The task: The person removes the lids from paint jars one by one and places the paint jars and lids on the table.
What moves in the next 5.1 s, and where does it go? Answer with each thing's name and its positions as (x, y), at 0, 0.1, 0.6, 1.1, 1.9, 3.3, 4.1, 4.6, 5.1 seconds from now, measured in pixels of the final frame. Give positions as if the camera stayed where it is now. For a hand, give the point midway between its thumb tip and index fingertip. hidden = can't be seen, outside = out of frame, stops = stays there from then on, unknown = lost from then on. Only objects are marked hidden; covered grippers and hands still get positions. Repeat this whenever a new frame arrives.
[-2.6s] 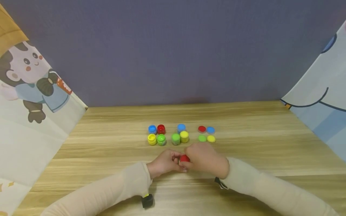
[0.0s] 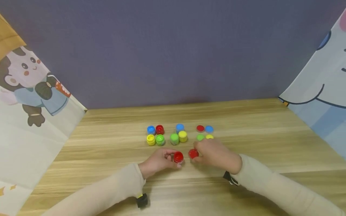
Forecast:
red paint jar: (178, 158) (177, 157) (168, 153) (163, 151) stops
red jar lid: (194, 154) (195, 153) (199, 147) (202, 146) (201, 145) hidden hidden hidden hidden
yellow paint jar: (183, 139) (183, 139) (183, 139) (183, 139) (183, 139) (182, 138) (186, 146) (185, 160) (185, 161)
yellow jar lid: (183, 134) (183, 134) (183, 134) (183, 134) (183, 134) (182, 134) (186, 142) (185, 155) (185, 156)
left hand: (183, 162) (181, 161) (171, 156) (166, 155) (165, 153) (165, 153) (169, 150) (180, 163) (183, 164)
right hand: (198, 160) (199, 159) (204, 153) (207, 151) (204, 150) (184, 137) (189, 146) (188, 160) (187, 161)

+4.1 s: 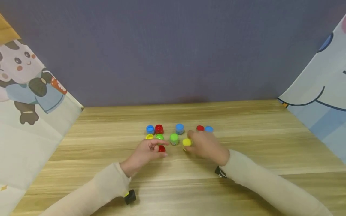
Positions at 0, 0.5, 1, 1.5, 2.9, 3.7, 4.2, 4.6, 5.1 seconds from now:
yellow paint jar: (187, 147) (186, 161) (185, 162) stops
yellow jar lid: (187, 142) (186, 156) (185, 157) stops
left hand: (169, 150) (180, 164) (183, 165) (189, 164) stops
right hand: (189, 146) (188, 161) (187, 162) stops

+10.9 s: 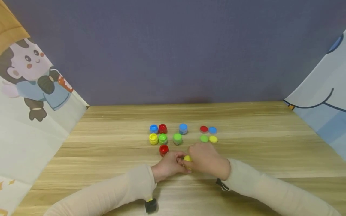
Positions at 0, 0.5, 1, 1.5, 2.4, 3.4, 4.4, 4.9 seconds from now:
yellow jar lid: (187, 158) (189, 160) (188, 159) (187, 159) (188, 160) (187, 160) (190, 160) (195, 159)
right hand: (189, 164) (191, 164) (190, 162) (189, 164) (192, 165) (190, 164) (193, 166) (197, 163)

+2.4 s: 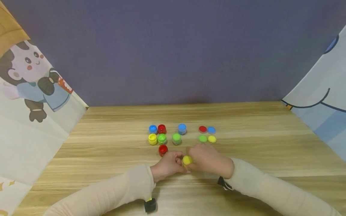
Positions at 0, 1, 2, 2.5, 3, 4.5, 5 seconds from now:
yellow paint jar: (187, 164) (186, 164) (186, 165) (185, 166) (175, 166) (151, 156) (151, 150)
yellow jar lid: (187, 160) (186, 159) (189, 159) (194, 158) (204, 158) (213, 147) (211, 146)
left hand: (192, 167) (192, 167) (192, 168) (189, 171) (180, 172) (154, 160) (155, 152)
right hand: (191, 165) (189, 164) (192, 165) (196, 162) (205, 162) (217, 152) (208, 148)

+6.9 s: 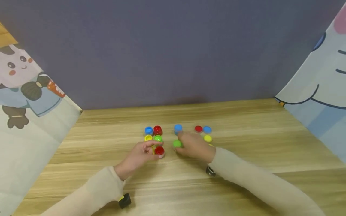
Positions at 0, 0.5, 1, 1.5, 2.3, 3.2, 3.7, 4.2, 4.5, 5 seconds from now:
green paint jar: (178, 148) (184, 159) (183, 163) stops
green jar lid: (177, 144) (184, 154) (184, 157) (183, 158) (182, 158) (181, 160) (182, 161) (183, 162) (183, 158) (183, 158)
left hand: (163, 151) (179, 161) (184, 163) (188, 164) (190, 164) (190, 165) (189, 166) (189, 168) (190, 165) (191, 165)
right hand: (179, 148) (186, 158) (186, 161) (185, 164) (185, 165) (188, 166) (189, 164) (189, 161) (186, 164) (185, 164)

